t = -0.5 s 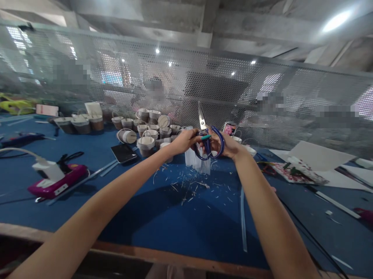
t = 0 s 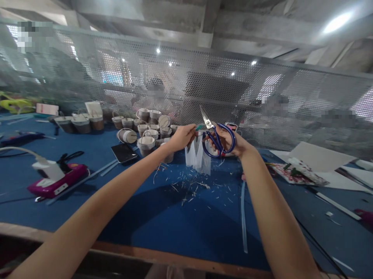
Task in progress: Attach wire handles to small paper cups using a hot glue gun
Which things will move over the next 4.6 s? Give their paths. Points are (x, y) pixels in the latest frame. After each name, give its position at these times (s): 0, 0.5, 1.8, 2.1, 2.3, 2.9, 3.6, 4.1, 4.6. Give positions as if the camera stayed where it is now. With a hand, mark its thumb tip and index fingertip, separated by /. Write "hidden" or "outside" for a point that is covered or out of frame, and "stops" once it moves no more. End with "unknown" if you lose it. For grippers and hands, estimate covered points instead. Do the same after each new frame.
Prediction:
blue-handled scissors: (214, 133) (211, 137) (224, 131) (220, 131) (217, 131) (210, 133) (208, 129) (217, 131) (216, 135)
thin white wire: (201, 133) (217, 153) (231, 148) (226, 149) (220, 149) (209, 141) (214, 140) (217, 138) (228, 126)
left hand: (195, 129)/(193, 137) (189, 117)/(187, 126) (181, 135)/(182, 134) unknown
right hand: (213, 128)/(209, 133) (210, 133)/(209, 140) (231, 120)/(224, 133) (230, 118)/(220, 131) (226, 119)/(218, 131) (216, 125)/(207, 132) (213, 125)/(205, 128) (222, 126)/(212, 128) (229, 124)/(218, 126)

